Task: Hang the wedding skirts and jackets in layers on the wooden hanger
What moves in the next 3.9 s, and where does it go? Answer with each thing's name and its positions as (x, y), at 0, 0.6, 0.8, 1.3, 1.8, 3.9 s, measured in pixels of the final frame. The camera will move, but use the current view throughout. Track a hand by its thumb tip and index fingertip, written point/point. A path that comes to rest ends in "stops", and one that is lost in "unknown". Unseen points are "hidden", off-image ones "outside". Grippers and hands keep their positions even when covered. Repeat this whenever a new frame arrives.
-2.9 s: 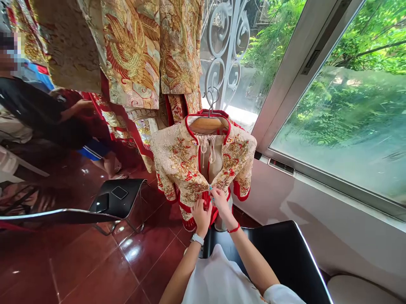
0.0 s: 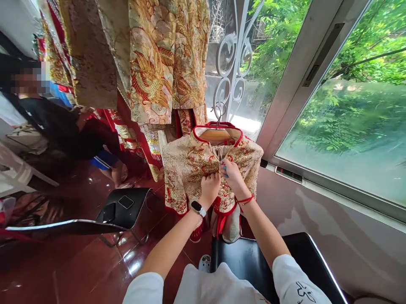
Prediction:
left hand: (217, 178)/(217, 178) (216, 182)/(214, 182) (217, 181)/(219, 178) (214, 180)/(218, 178) (214, 184)/(218, 183) (186, 203)/(188, 205)
right hand: (220, 161)/(224, 164) (218, 171)/(224, 179) (219, 170)/(225, 177) (218, 166)/(222, 172) (220, 164)/(225, 170) (235, 193)/(234, 195)

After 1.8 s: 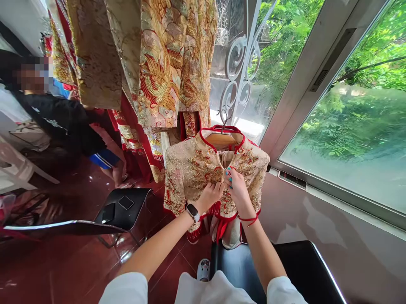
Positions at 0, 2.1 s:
left hand: (218, 189)/(222, 187) (188, 207)/(189, 208)
right hand: (225, 169)/(230, 175) (238, 198)/(237, 200)

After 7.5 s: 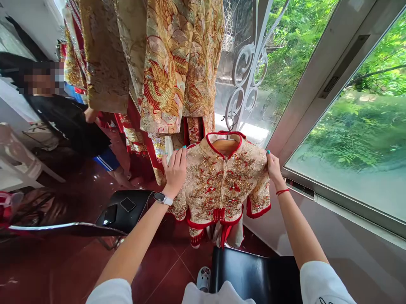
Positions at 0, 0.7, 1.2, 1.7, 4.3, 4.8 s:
left hand: (185, 161)/(190, 150) (192, 213)/(191, 216) (185, 217)/(184, 215) (215, 218)/(225, 218) (187, 222)/(184, 224) (193, 226)/(190, 221)
right hand: (269, 152)/(265, 160) (243, 209)/(239, 212) unknown

